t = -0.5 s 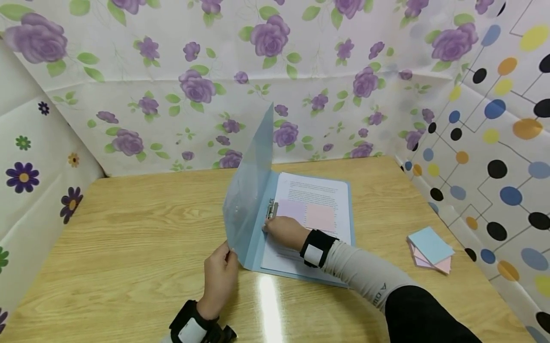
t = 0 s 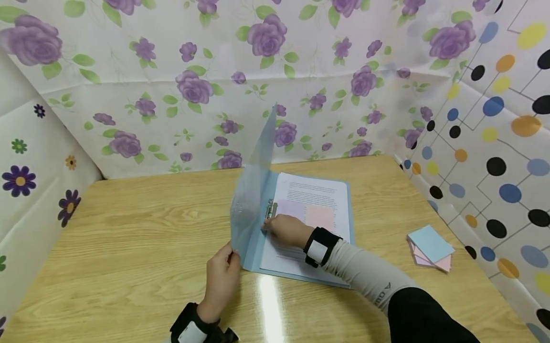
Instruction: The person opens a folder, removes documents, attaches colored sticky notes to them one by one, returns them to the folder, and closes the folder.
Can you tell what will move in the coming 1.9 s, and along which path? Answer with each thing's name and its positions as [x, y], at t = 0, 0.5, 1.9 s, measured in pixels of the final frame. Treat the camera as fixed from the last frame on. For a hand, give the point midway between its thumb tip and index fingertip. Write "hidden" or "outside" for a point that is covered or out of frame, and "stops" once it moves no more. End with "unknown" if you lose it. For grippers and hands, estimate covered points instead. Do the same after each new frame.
light blue folder: [258, 202] [259, 201] [310, 216]
left hand: [235, 245] [237, 244] [272, 256]
right hand: [263, 229] [268, 225] [357, 207]

